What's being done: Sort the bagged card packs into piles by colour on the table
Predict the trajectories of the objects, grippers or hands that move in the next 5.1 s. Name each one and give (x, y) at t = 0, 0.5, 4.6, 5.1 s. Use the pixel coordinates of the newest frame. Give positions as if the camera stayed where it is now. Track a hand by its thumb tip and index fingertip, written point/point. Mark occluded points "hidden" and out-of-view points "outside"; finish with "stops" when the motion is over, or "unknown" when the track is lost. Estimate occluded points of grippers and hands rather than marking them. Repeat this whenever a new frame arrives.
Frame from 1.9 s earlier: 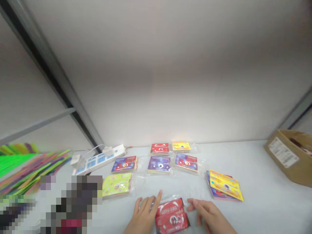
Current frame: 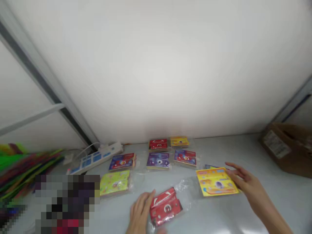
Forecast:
yellow card: (217, 182) (188, 200) hidden hidden
right hand: (228, 172)/(226, 166) (195, 183)/(197, 184) unknown

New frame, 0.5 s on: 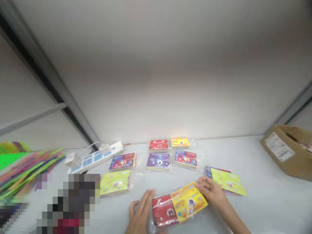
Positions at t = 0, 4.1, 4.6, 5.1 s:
lime green card: (228, 181) hidden hidden (165, 210)

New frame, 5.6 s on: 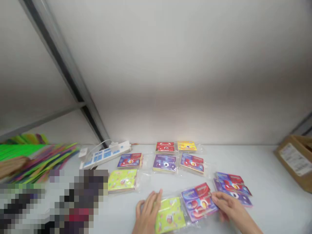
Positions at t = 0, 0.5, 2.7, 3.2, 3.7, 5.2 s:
clear plastic bag: (176, 213) (177, 213) hidden hidden (170, 206) hidden
red and blue card: (199, 201) (207, 205) hidden hidden (164, 207) hidden
red and blue card: (233, 183) (233, 183) (231, 182) (240, 181) (206, 196) hidden
right hand: (211, 199)/(208, 199) (218, 196)/(216, 200) (241, 187)/(248, 182) (261, 189)/(256, 190) (222, 190)/(223, 197) (251, 193)/(253, 198)

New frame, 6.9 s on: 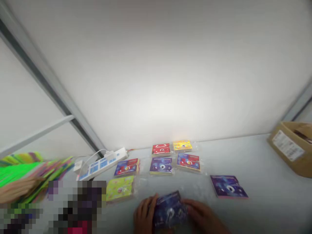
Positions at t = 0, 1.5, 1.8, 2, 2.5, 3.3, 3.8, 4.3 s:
purple card: (229, 187) (234, 185) (212, 193) (194, 198) (170, 215) hidden hidden (165, 212)
pink card: hidden (230, 187) (230, 187) (230, 187) (230, 187) (226, 186) (237, 180) (206, 195)
right hand: (186, 206)/(179, 203) (250, 186)/(249, 189) (224, 187)/(226, 193) (204, 189)/(208, 194) (182, 213)/(183, 224) (232, 188)/(239, 183) (246, 188)/(248, 188) (216, 192)/(222, 204)

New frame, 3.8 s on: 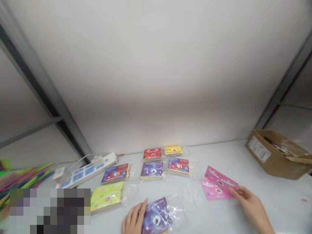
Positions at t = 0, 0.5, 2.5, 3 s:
pink card: (222, 181) (195, 195) hidden (155, 217)
right hand: (230, 188)/(232, 189) (204, 193)/(210, 205) (229, 190)/(230, 189) unknown

